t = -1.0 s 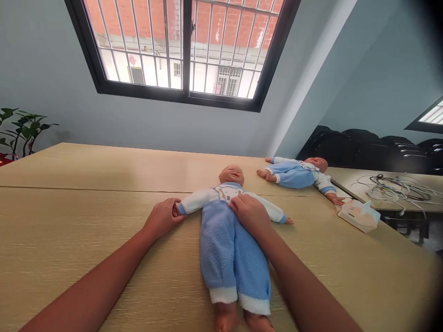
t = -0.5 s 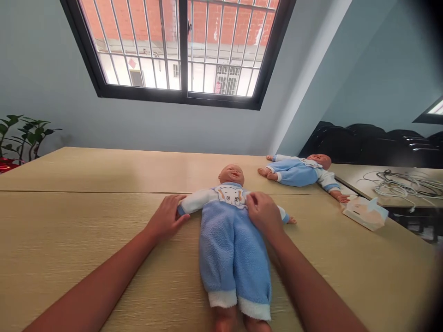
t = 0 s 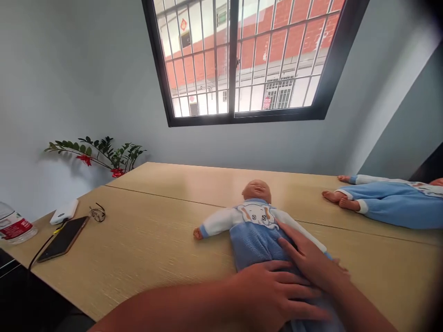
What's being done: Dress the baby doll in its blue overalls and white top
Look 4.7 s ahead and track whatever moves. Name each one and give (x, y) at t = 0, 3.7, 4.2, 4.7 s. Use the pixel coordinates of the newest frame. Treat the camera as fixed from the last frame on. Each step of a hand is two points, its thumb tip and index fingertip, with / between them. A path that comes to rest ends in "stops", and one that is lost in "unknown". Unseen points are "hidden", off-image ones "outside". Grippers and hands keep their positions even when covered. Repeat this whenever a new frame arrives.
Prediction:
baby doll in blue overalls and white top: (264, 244) (162, 175) stops
baby doll in blue overalls and white top: (405, 202) (408, 208) (377, 208) (345, 230)
right hand: (277, 235)/(271, 219) (331, 208)/(338, 199) (320, 219)/(318, 214) (320, 299)/(308, 291)

